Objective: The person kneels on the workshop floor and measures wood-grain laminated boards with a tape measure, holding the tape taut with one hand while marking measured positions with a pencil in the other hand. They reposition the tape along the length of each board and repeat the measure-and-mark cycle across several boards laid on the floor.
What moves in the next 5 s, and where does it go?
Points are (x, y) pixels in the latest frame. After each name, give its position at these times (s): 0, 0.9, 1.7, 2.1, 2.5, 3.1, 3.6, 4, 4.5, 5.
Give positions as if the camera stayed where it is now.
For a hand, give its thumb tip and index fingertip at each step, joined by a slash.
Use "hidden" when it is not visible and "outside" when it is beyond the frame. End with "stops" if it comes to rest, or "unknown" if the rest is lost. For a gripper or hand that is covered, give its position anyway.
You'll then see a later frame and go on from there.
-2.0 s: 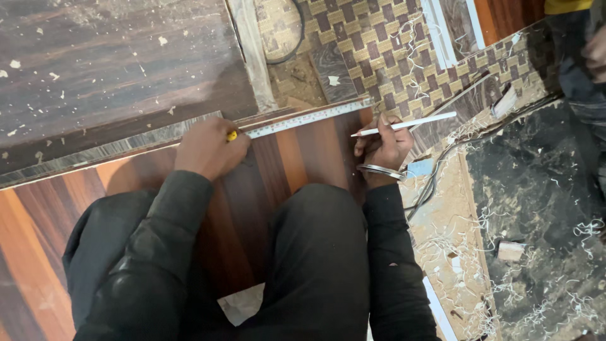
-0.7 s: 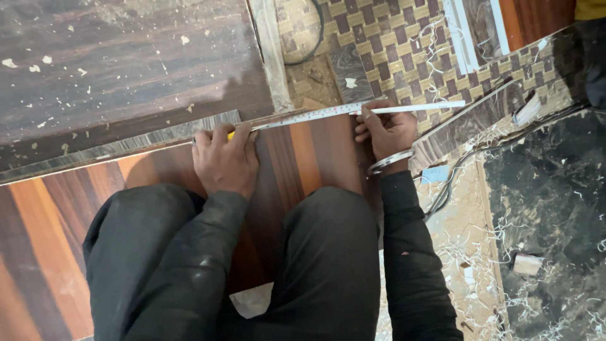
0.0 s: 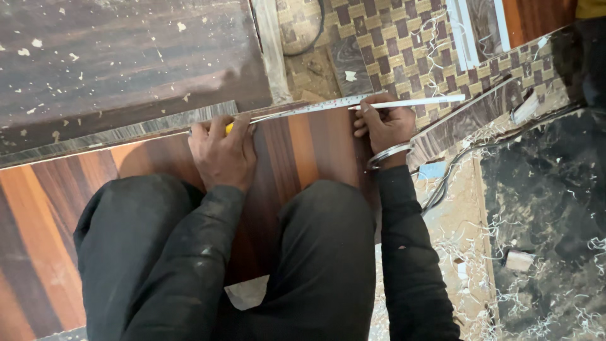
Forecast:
yellow tape measure: (294, 112) (294, 110) (296, 110) (296, 110) (296, 110) (302, 109) (305, 113) (303, 112) (268, 113) (266, 121)
white pencil: (407, 102) (408, 103) (408, 103) (408, 103) (408, 104) (423, 99) (421, 114) (421, 130) (387, 121) (386, 122)
left hand: (251, 128)/(248, 117) (251, 128)/(249, 117) (252, 129)/(248, 116) (251, 129)/(249, 116) (251, 129)/(249, 116) (251, 131)/(248, 122) (248, 134)/(252, 125) (245, 122)/(238, 118) (214, 129)/(215, 120) (211, 132)/(212, 135)
right hand: (366, 102)/(363, 101) (366, 102)/(364, 99) (365, 103)/(365, 100) (364, 104)/(364, 102) (364, 104)/(363, 101) (386, 92)/(381, 95) (410, 72)/(407, 63) (392, 88)/(396, 76) (347, 94)/(348, 85) (343, 103)/(342, 94)

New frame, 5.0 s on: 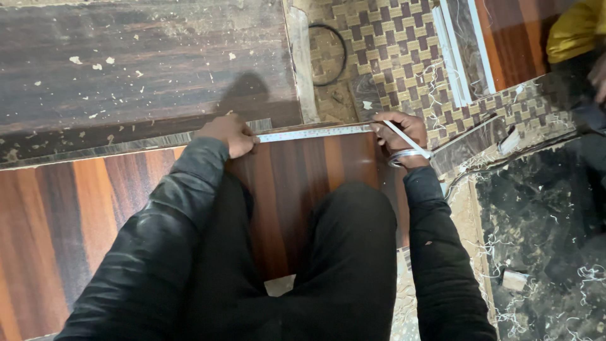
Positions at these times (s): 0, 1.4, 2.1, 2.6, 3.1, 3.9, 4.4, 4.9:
yellow tape measure: (305, 134) (250, 138) stops
left hand: (256, 141)/(255, 144) (150, 145)/(144, 142) (140, 162)/(146, 151) (142, 160)/(146, 148) (146, 159)/(147, 151) (146, 160)/(148, 150) (148, 159)/(151, 150) (153, 153)/(150, 150)

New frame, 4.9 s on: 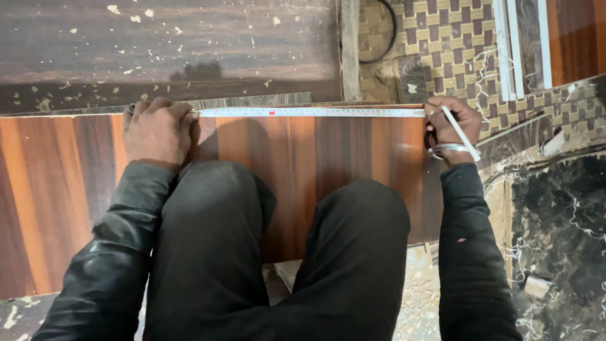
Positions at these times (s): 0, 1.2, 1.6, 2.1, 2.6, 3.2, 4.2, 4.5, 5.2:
white pencil: (460, 133) (448, 174) (449, 174) (448, 174) (365, 131) (357, 133) (355, 135) (350, 136) (349, 132)
right hand: (427, 102)/(427, 99) (437, 139)/(428, 136) (437, 139)/(429, 135) (437, 139)/(429, 134) (341, 117)/(328, 122) (330, 116)/(322, 118) (326, 118)/(321, 119) (318, 120)/(316, 118) (314, 121)/(314, 119)

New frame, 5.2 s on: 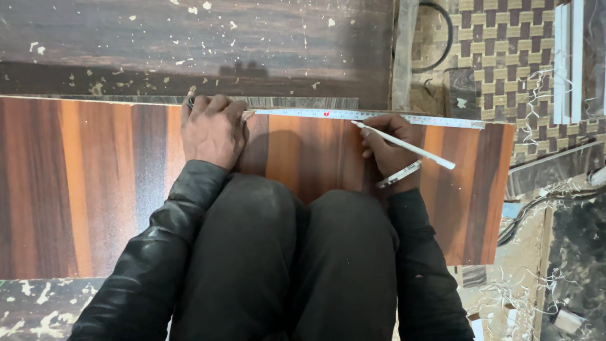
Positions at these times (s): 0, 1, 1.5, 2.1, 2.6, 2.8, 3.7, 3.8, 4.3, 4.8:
yellow tape measure: (352, 115) (352, 115) (352, 114) (353, 115) (352, 114) (352, 114) (352, 114) (352, 114) (352, 114) (330, 115)
white pencil: (403, 144) (402, 142) (402, 142) (404, 141) (391, 141) (392, 140) (392, 139) (392, 140) (404, 138) (409, 146)
left hand: (241, 117)/(245, 105) (242, 117)/(244, 107) (242, 119)/(244, 106) (240, 118)/(245, 106) (242, 117)/(245, 106) (241, 116)/(244, 106) (240, 117)/(245, 104) (240, 117)/(244, 104) (243, 117)/(243, 108) (220, 111)/(223, 102)
right hand: (367, 129)/(368, 127) (367, 125)/(367, 123) (366, 125)/(366, 124) (369, 125)/(369, 124) (354, 124)/(355, 124) (355, 123)/(356, 123) (358, 123)/(358, 122) (355, 122)/(357, 122) (364, 129)/(363, 131) (373, 142)/(372, 146)

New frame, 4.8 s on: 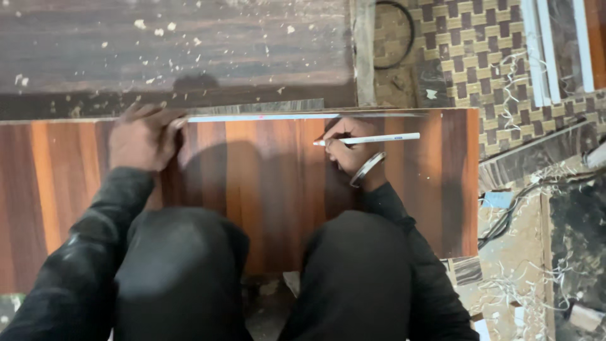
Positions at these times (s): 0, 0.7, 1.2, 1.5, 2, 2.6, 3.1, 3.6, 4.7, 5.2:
yellow tape measure: (289, 117) (175, 122) (153, 118) (148, 117) (150, 116) (149, 118) stops
white pencil: (367, 139) (377, 150) (336, 142) (339, 129) (334, 129) (325, 135) (309, 137) (317, 129) (319, 140) (285, 160)
left hand: (177, 120)/(181, 112) (43, 131)/(51, 121) (45, 121)/(45, 118) (40, 122)/(34, 119) (42, 119)/(35, 119) (41, 124)/(42, 122) (39, 125)/(43, 117) (37, 127)/(40, 117) stops
right hand: (332, 139)/(331, 142) (349, 126)/(342, 125) (304, 117)/(305, 111) (299, 111)/(299, 109) (301, 105)/(299, 107) (291, 110)/(294, 112) (283, 110)/(281, 109) (293, 105)/(294, 103) (296, 109)/(295, 105) (268, 123)/(259, 105)

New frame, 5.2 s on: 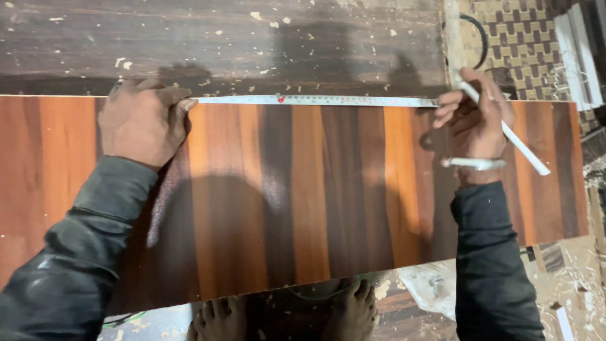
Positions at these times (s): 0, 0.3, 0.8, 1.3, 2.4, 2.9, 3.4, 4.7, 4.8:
white pencil: (504, 128) (408, 117) (391, 117) (370, 119) (369, 118) (370, 114) (359, 115) (428, 129) (443, 108)
right hand: (488, 92)/(462, 79) (380, 99)/(356, 107) (344, 108)/(344, 103) (322, 107)/(326, 107) (322, 107)/(325, 106) (321, 104)/(322, 105) (314, 105)/(312, 105) (405, 73)/(399, 73) (431, 71)/(431, 66)

